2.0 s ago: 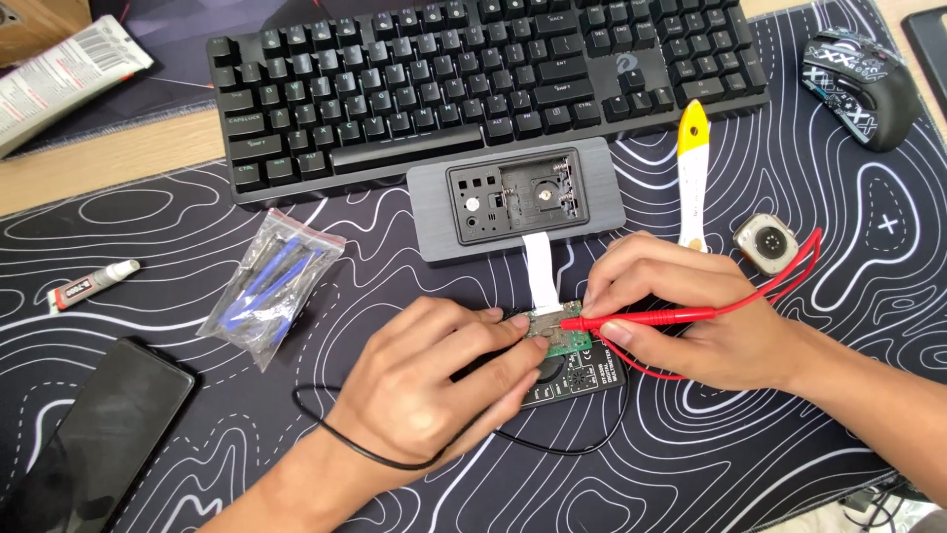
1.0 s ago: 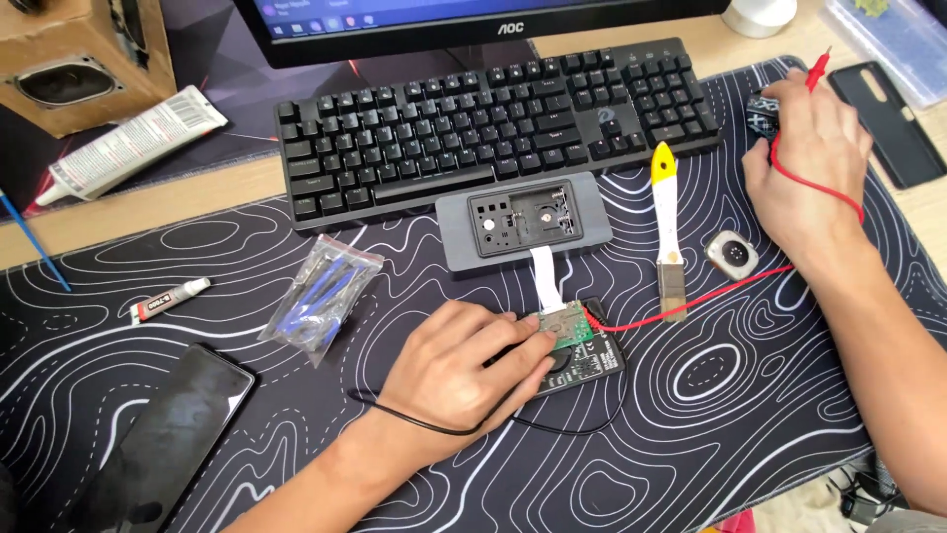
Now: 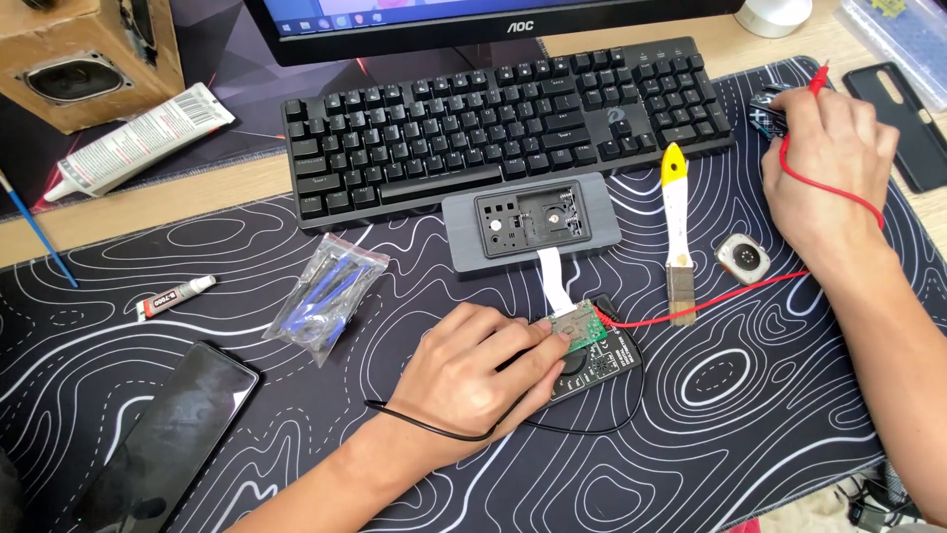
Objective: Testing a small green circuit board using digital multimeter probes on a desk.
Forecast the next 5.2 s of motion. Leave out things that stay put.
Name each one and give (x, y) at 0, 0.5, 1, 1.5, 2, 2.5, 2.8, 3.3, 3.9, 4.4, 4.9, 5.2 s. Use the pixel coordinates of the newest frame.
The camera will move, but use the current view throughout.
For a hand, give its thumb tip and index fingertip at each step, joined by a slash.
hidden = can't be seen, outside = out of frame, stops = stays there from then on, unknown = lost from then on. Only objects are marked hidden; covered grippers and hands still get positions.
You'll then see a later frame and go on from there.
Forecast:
red multimeter probe: (814, 86) (823, 87) (835, 84) (750, 149) (722, 197) (806, 114) (642, 321) (622, 311) (692, 247) (701, 200) (681, 200) (669, 260)
black multimeter probe: (512, 360) (512, 361) (511, 360) (510, 359) (510, 356) (510, 358) (509, 358) hidden hidden hidden (513, 396) (511, 400)
black patterned computer mouse: (789, 118) (791, 121) (799, 119) (812, 129) (812, 129) (799, 120) (809, 131) stops
left hand: (558, 362)/(562, 340) (560, 360)/(562, 341) (559, 359)/(562, 339) (557, 360)/(561, 338) (558, 357)/(564, 335) (559, 358)/(565, 338) (560, 358)/(563, 334) (556, 357)/(558, 335) (549, 362)/(550, 339) (566, 408)/(552, 342) (565, 385)/(552, 331) (564, 382)/(550, 329)
right hand: (785, 146)/(780, 104) (792, 150)/(792, 106) (803, 150)/(802, 106) (722, 165)/(708, 142) (699, 202)/(679, 188) (753, 142)/(784, 96) (633, 317)/(607, 311) (630, 324)/(612, 305) (682, 238)/(660, 234) (659, 223)/(691, 198) (644, 209)/(671, 199) (665, 264)/(648, 236)

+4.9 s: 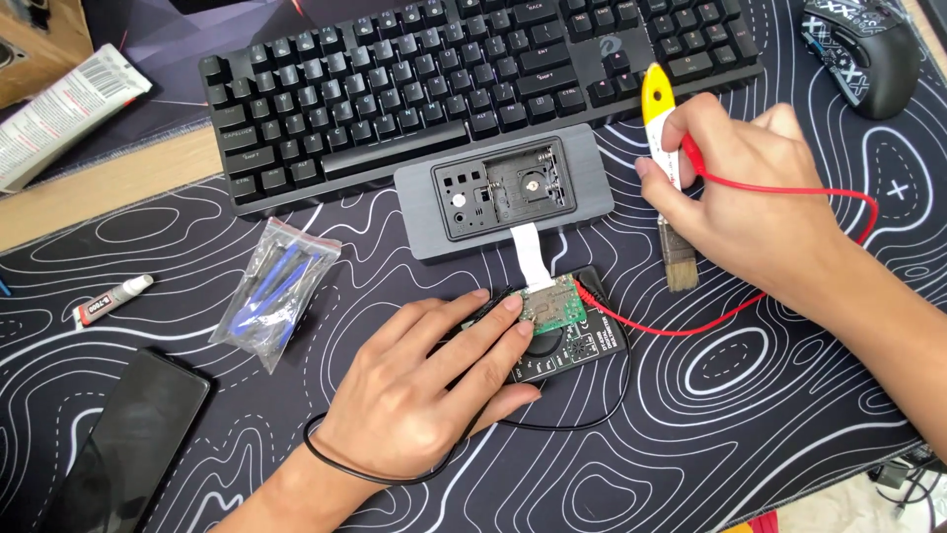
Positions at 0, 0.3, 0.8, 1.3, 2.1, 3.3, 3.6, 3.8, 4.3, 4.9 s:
red multimeter probe: (692, 152) (671, 235) (645, 275) (648, 267) (617, 265) (659, 263) (606, 214) (631, 190) (697, 152) (674, 268)
small green circuit board: (552, 303) (550, 302) (561, 300) (565, 298) (565, 303) (573, 300) (572, 301) (580, 300) (590, 288) (588, 291)
gray plastic device housing: (503, 191) (503, 191) (503, 191) (503, 191) (503, 191) (503, 191) (505, 191) (536, 176) (547, 169) (547, 169)
black multimeter probe: (481, 407) (478, 413) (484, 409) (484, 403) (483, 390) (486, 389) (485, 391) (490, 388) (498, 374) (497, 371)
left hand: (543, 391)/(526, 330) (542, 388)/(523, 327) (552, 390)/(534, 323) (545, 362)/(538, 320) (535, 352)/(542, 325) (539, 350)/(547, 324) (539, 350)/(547, 324) (546, 347)/(554, 321) (553, 337)/(564, 308) (552, 336)/(563, 307)
right hand: (647, 165)/(679, 152) (666, 241)/(646, 206) (623, 295)/(602, 273) (615, 303)/(594, 279) (580, 329)/(571, 269) (643, 282)/(610, 255) (597, 252)/(569, 222) (615, 233)/(595, 201) (645, 245)/(649, 175) (662, 281)/(621, 267)

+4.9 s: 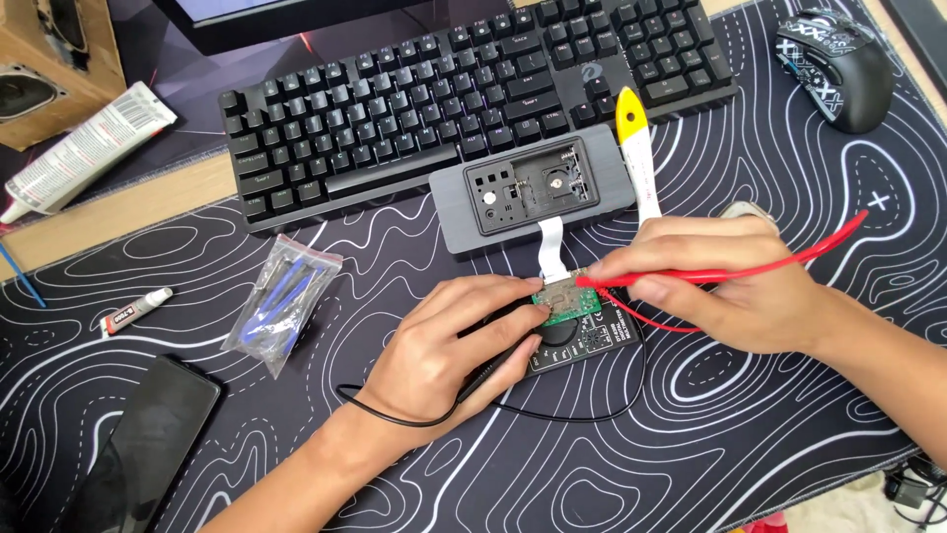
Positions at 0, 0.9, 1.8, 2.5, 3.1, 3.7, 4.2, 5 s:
red multimeter probe: (648, 277) (644, 259) (643, 259) (685, 66) (692, 202) (654, 275) stops
black multimeter probe: (482, 375) (485, 362) (486, 364) (485, 366) (487, 364) (492, 358) stops
right hand: (637, 290)/(600, 277) (607, 285)/(590, 273) (609, 277)/(593, 265) (658, 85)/(630, 71) (704, 205)/(650, 191) (621, 296)/(600, 278) stops

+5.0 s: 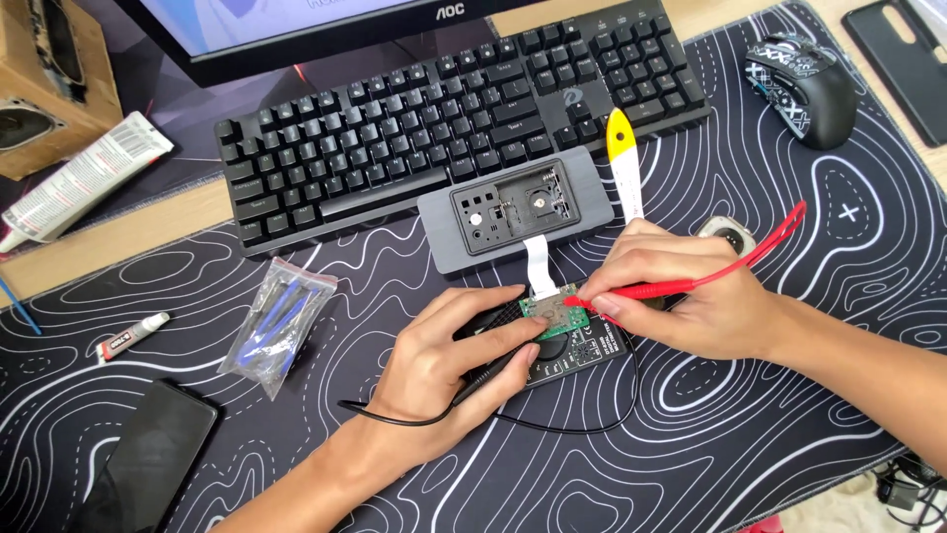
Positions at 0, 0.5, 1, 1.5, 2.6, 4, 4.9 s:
right hand: (597, 308)/(581, 294) (604, 306)/(588, 291) (609, 311)/(593, 292) (606, 312)/(598, 298) (609, 311)/(596, 291) (603, 311)/(597, 294) (612, 309)/(604, 286)

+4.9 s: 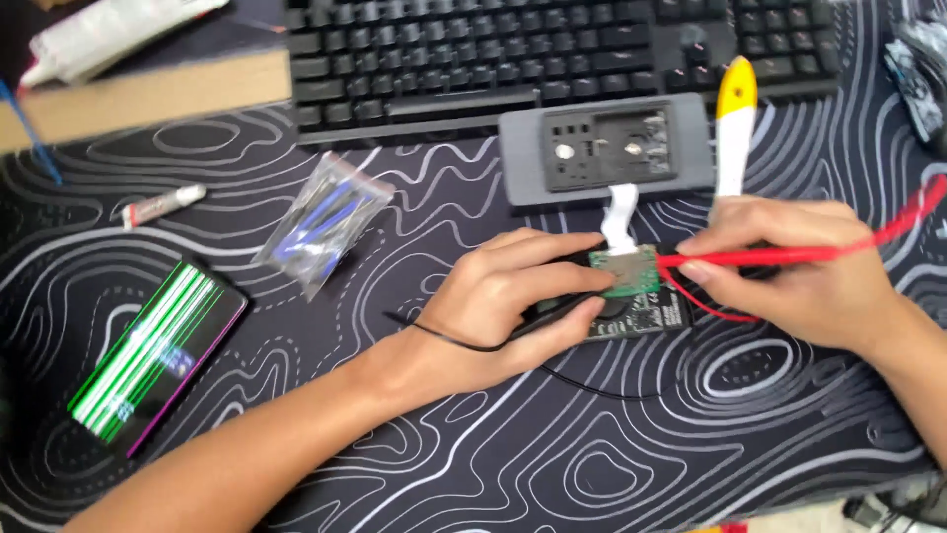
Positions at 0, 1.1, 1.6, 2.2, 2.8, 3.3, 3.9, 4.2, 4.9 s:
red multimeter probe: (740, 258) outside outside outside (938, 28) (928, 32) outside (826, 210) (713, 263)
small green circuit board: (626, 272) (640, 270) (646, 272) (649, 273) (652, 274) (652, 274) (652, 274) (652, 269) (642, 262)
black multimeter probe: (547, 317) (556, 320) (562, 320) (567, 321) (565, 325) (567, 323) (565, 327) (565, 323) (557, 312)
black patterned computer mouse: (920, 81) (932, 61) (941, 64) outside (921, 34) (914, 33) outside outside outside
left hand: (598, 309)/(611, 284) (607, 305)/(625, 282) (610, 307)/(628, 284) (614, 310)/(635, 284) (618, 311)/(635, 286) (616, 311)/(633, 288) (617, 311)/(635, 286) (617, 309)/(634, 283) (611, 298)/(633, 271)
right hand: (689, 279)/(687, 253) (899, 88)/(941, 5) (945, 78)/outside outside (905, 43)/outside (905, 51)/outside (919, 52)/outside (779, 214)/(743, 187) (676, 318)/(656, 244)

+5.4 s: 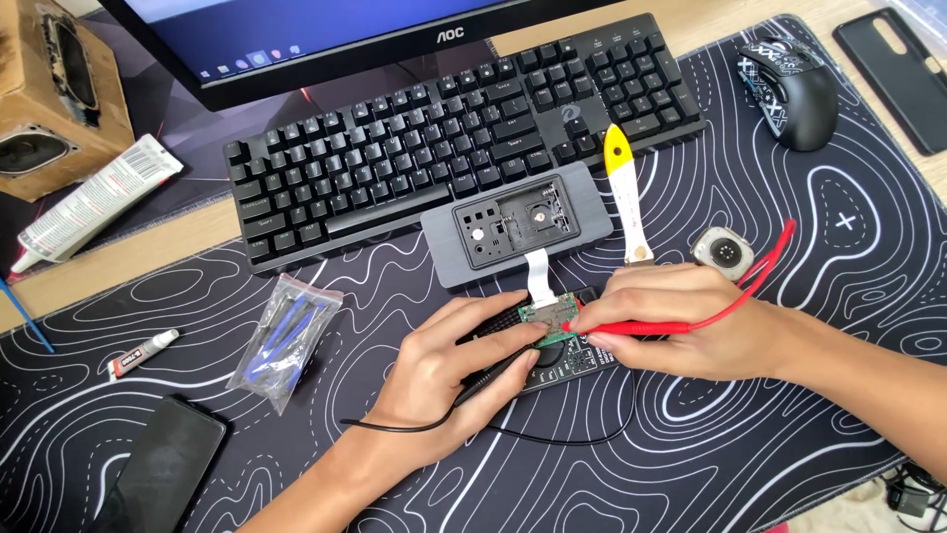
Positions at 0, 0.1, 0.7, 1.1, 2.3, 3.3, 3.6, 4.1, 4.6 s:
red multimeter probe: (627, 327) (629, 325) (634, 323) (635, 323) (635, 319) (636, 319) (636, 322) (637, 326) (612, 314)
right hand: (597, 343)/(575, 329) (597, 342)/(575, 328) (597, 339)/(579, 328) (597, 339)/(579, 329) (596, 337)/(580, 325) (595, 336)/(581, 327) (595, 339)/(581, 327) (602, 340)/(581, 324) (577, 361)/(568, 302)

